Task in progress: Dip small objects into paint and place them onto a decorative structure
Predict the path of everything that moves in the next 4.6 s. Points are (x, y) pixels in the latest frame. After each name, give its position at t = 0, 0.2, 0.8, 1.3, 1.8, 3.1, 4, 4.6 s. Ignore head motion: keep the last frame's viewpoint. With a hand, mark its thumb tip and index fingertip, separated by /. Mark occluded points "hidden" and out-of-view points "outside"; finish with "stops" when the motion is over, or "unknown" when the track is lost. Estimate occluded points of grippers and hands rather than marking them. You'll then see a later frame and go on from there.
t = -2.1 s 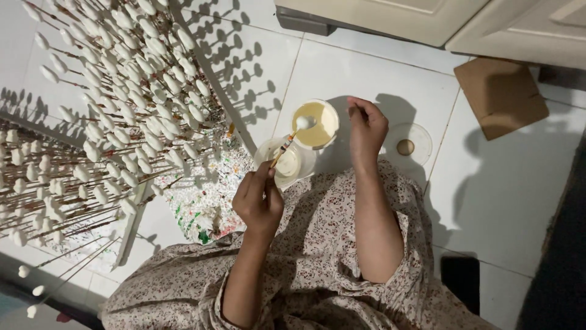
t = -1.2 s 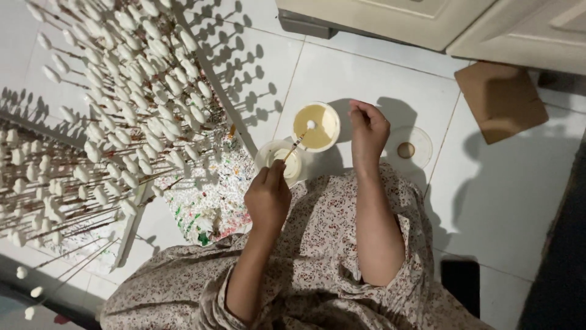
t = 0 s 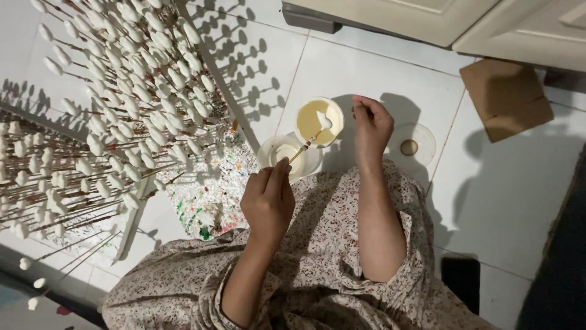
white-tipped stick with red and blue bands: (307, 145) (308, 145) (302, 155) (301, 155) hidden (335, 129) (298, 142) (299, 141)
left hand: (284, 166)/(285, 160) (284, 168)/(284, 162) (283, 177)/(281, 169) (283, 177)/(281, 169) (316, 128)/(322, 132) (319, 124)/(322, 127) (281, 164)/(283, 156) (283, 165)/(284, 161)

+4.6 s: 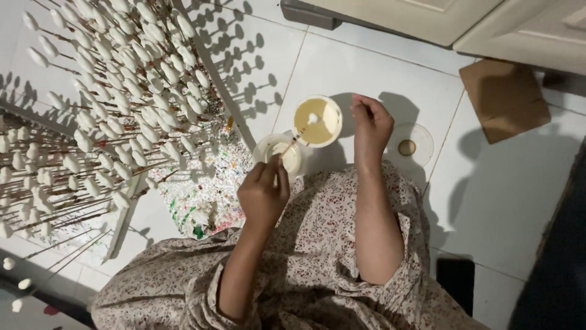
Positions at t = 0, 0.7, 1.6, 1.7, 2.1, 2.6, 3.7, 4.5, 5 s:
white-tipped stick with red and blue bands: (295, 139) (303, 142) (308, 144) (307, 146) (303, 149) (298, 166) hidden hidden (290, 154)
left hand: (278, 163)/(279, 159) (286, 163)/(286, 157) (284, 167)/(287, 160) (280, 168)/(283, 160) (278, 170)/(281, 162) (279, 185)/(276, 174) (273, 163)/(278, 167) (275, 161)/(279, 166) (273, 163)/(274, 167)

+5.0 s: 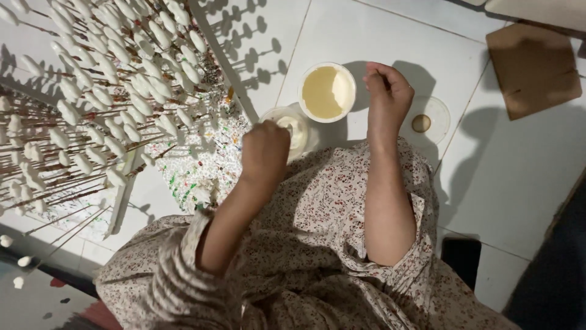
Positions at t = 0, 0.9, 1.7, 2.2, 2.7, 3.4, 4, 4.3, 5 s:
white-tipped stick with red and blue bands: (288, 129) (250, 156) (248, 154) (185, 151) (148, 151) (144, 150) (133, 151) (140, 153) (126, 159)
left hand: (271, 139)/(271, 144) (253, 170)/(251, 166) (243, 169)/(245, 166) (138, 191)/(138, 186) (113, 188)/(115, 184) (117, 184)/(119, 182) (117, 186)/(120, 183) (114, 187)/(118, 184) (26, 274)/(21, 272)
right hand: (371, 74)/(369, 65) (337, 108)/(335, 102) (263, 148)/(267, 153) (202, 150)/(197, 145) (172, 147)/(166, 144) (168, 145)/(163, 145) (155, 143)/(156, 143) (163, 145)/(162, 143) (71, 223)/(56, 219)

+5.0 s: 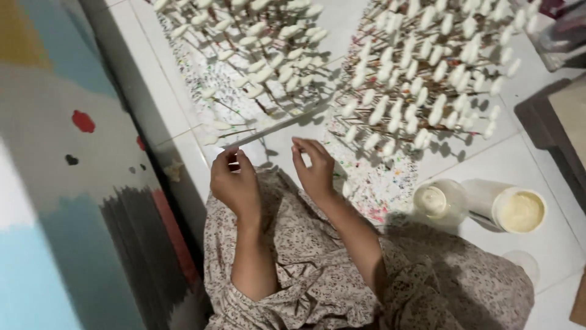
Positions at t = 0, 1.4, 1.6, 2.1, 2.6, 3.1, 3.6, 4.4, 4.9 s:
white-tipped stick with green band: (233, 134) (336, 175) (377, 221) (482, 228) (489, 207) (484, 201) (490, 227) (488, 229) (500, 232)
left hand: (239, 155)/(238, 151) (346, 179)/(360, 155) (419, 228)/(456, 199) (519, 247)/(530, 247) (517, 218)/(523, 228) (506, 215)/(511, 227) (513, 243)/(512, 246) (489, 244)/(493, 242) (499, 250)/(502, 252)
right hand: (293, 147)/(291, 138) (406, 200)/(399, 193) (508, 227)/(505, 220) outside outside outside outside outside outside

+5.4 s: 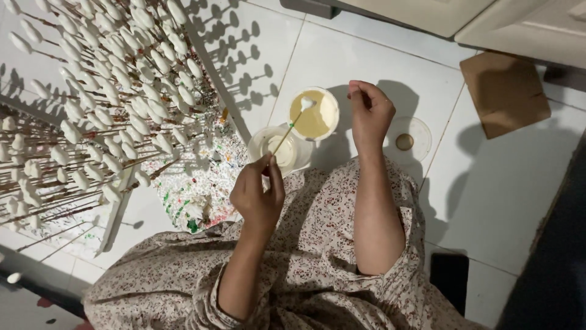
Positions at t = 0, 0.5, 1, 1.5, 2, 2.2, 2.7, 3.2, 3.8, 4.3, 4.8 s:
white-tipped stick with green band: (287, 133) (286, 131) (293, 132) (298, 134) (296, 138) (291, 149) (275, 181) (254, 153) (243, 167) (302, 146) (291, 137)
left hand: (268, 158)/(270, 156) (266, 161)/(266, 159) (275, 158)/(275, 154) (274, 157)/(275, 152) (273, 159)/(272, 154) (267, 171)/(266, 169) (239, 179)/(236, 188) (267, 157)/(273, 157) (259, 165)/(264, 169) (277, 168)/(278, 163) (274, 155)/(275, 152)

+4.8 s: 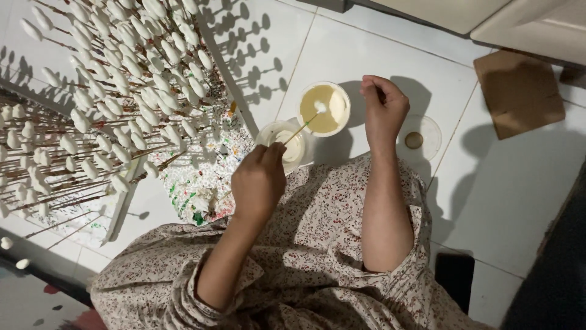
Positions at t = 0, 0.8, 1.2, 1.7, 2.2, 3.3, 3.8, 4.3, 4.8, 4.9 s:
white-tipped stick with green band: (298, 131) (301, 114) (273, 127) (287, 126) (257, 143) (306, 184) (305, 144) (296, 120) (306, 108) (306, 109)
left hand: (279, 148)/(280, 145) (272, 141)/(274, 140) (278, 137)/(286, 139) (298, 127)/(308, 130) (272, 154)/(279, 155) (304, 176)/(304, 173) (286, 166)/(292, 160) (300, 118)/(307, 121) (316, 104)/(321, 110) (316, 104)/(321, 111)

